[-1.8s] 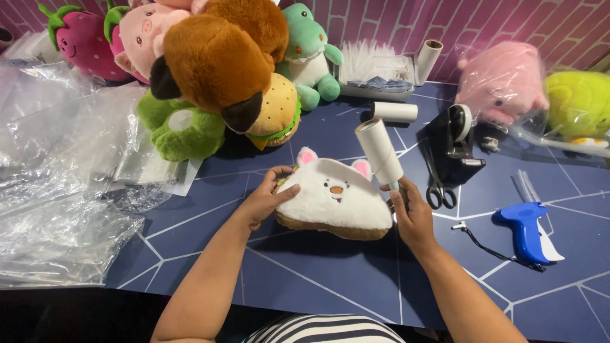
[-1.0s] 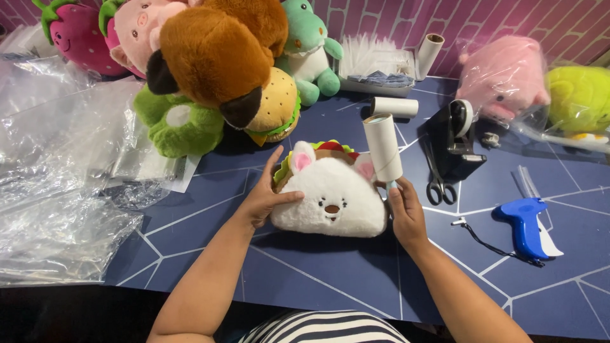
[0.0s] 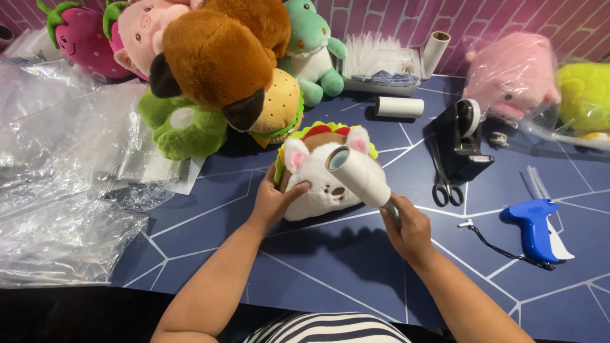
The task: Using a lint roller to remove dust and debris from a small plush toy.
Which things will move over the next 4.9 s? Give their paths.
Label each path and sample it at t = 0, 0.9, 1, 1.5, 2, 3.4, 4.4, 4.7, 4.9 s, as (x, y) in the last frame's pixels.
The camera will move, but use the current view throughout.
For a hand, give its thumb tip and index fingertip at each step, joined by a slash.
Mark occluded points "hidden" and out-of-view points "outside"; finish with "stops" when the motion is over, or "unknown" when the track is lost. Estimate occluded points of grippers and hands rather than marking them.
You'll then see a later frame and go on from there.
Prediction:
lint roller with light blue handle: (360, 177) (333, 189) (341, 182) (354, 171) (312, 212) (328, 212) (339, 185) (316, 217) (319, 221)
left hand: (317, 187)/(287, 154) (323, 206)/(304, 163) (324, 206)/(301, 162) (311, 184)/(297, 161) (296, 164)/(298, 153) (290, 157)/(294, 152) (304, 174)/(294, 156) stops
right hand: (386, 208)/(387, 191) (361, 220)/(364, 204) (367, 216)/(371, 201) (373, 207)/(378, 193) (353, 231)/(352, 217) (366, 217)/(362, 205) (372, 210)/(372, 195) (357, 224)/(352, 213) (359, 227)/(357, 214)

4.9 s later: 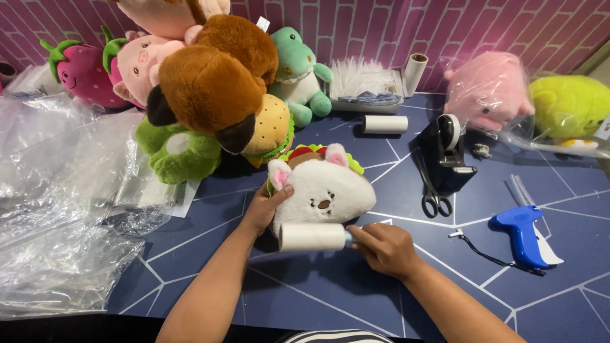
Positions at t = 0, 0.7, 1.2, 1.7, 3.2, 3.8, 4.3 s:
lint roller with light blue handle: (314, 237) (340, 199) (314, 238) (327, 197) (360, 166) (305, 230) (309, 224)
left hand: (295, 191)/(288, 176) (293, 191)/(288, 176) (293, 189)/(288, 177) (291, 187)/(281, 178) (298, 195)/(292, 181) (279, 181)/(283, 178) (273, 179)/(278, 178)
right hand: (353, 242)/(350, 229) (373, 223)/(370, 210) (353, 240)/(352, 228) (355, 224)/(356, 212) (377, 208)/(381, 197) (342, 243)/(343, 227) (340, 245)/(343, 232)

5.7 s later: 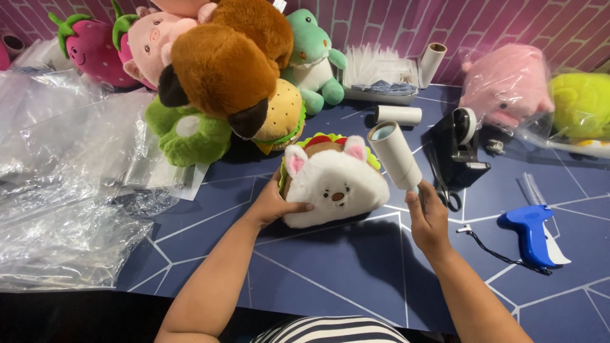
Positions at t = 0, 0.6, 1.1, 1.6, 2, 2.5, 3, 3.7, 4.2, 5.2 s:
lint roller with light blue handle: (396, 156) (338, 167) (326, 199) (319, 211) (313, 218) (336, 191) (344, 180) (321, 227) (356, 193) (357, 196)
left hand: (314, 212)/(295, 164) (308, 200)/(290, 167) (294, 170)/(295, 165) (293, 169)/(295, 165) (291, 168)/(294, 168) (291, 167)/(296, 166) (304, 185)/(292, 163) (301, 180)/(295, 165) (298, 183)/(291, 166) (295, 186)/(287, 165)
right hand: (414, 191)/(410, 183) (381, 166)/(385, 177) (369, 184)/(377, 195) (361, 193)/(372, 204) (350, 197)/(364, 207) (376, 173)/(387, 190) (388, 168)/(394, 183) (355, 202)/(367, 207) (393, 170)/(406, 189) (392, 168)/(393, 191)

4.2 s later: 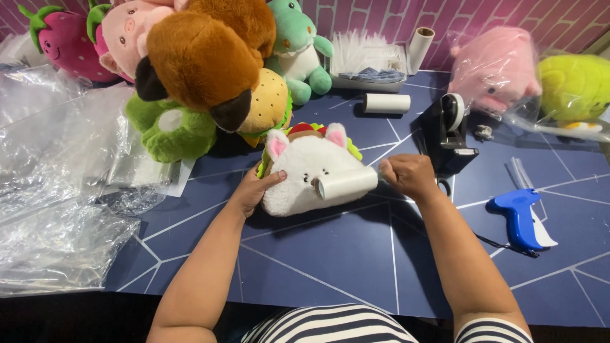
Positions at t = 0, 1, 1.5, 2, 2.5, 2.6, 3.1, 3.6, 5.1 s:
lint roller with light blue handle: (347, 183) (347, 186) (345, 138) (330, 154) (317, 211) (316, 195) (301, 218) (315, 223) (339, 201)
left hand: (287, 175)/(281, 158) (285, 178)/(276, 157) (291, 187)/(283, 162) (293, 189)/(284, 163) (282, 160)/(280, 151) (282, 160)/(281, 152) (277, 157)/(280, 156) (278, 156)/(280, 158) (271, 156)/(272, 159)
right hand: (384, 159)/(397, 178) (382, 157)/(383, 180) (390, 142)/(385, 165) (381, 150)/(384, 173) (360, 176)/(376, 192) (365, 171)/(374, 185) (345, 191)/(358, 201) (350, 188)/(364, 198) (377, 163)/(388, 185)

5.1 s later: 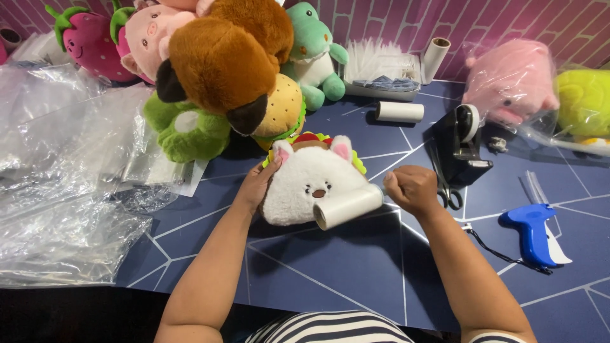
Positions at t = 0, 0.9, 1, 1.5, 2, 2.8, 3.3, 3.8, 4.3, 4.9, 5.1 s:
white taco-shaped plush with pink ears: (314, 180) (330, 189) (331, 190) (320, 181) stops
lint roller with light blue handle: (349, 207) (339, 174) (334, 168) (329, 218) (350, 223) (358, 223) (358, 216) (350, 188) (339, 187) (334, 184) (328, 211)
left hand: (283, 160)/(284, 163) (298, 166)/(298, 174) (299, 168)/(301, 175) (289, 162)/(289, 171) (289, 160)/(289, 168) (292, 165)/(290, 172) stops
right hand: (389, 171)/(399, 193) (391, 169)/(391, 189) (383, 167)/(390, 188) (372, 186)/(384, 203) (378, 179)/(398, 197) (385, 177)/(400, 197) (384, 173)/(401, 194) (388, 162)/(399, 185) (381, 167)/(393, 188) (379, 170)/(389, 192) (367, 181)/(382, 199)

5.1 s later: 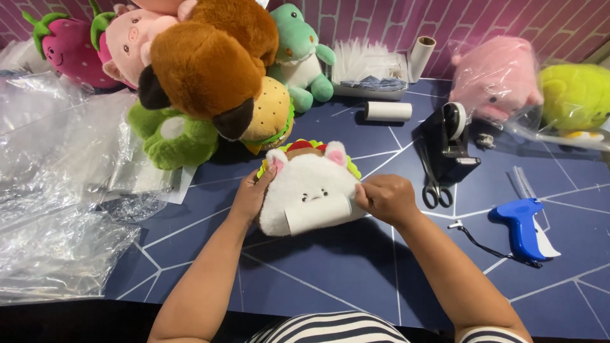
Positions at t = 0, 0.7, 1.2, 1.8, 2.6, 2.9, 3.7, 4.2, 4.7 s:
white taco-shaped plush with pink ears: (311, 188) (312, 189) (312, 187) (309, 190) (303, 191) (309, 192) (321, 194) (316, 190) (320, 197)
lint roller with light blue handle: (319, 213) (311, 245) (308, 216) (334, 213) (350, 214) (342, 193) (323, 178) (312, 242) (329, 189)
left hand: (278, 168)/(277, 177) (279, 170)/(278, 181) (281, 168)/(282, 178) (276, 167)/(274, 178) (274, 165)/(273, 175) (275, 168)/(274, 179) (287, 173)/(290, 188) (281, 170)/(283, 183) (289, 170)/(289, 182)
right hand: (357, 182)/(372, 200) (340, 212)/(357, 215) (348, 191)/(363, 204) (368, 178)/(385, 195) (370, 175)/(387, 193) (380, 162)/(386, 189) (375, 171)/(382, 192) (347, 206)/(365, 217) (375, 173)/(386, 195)

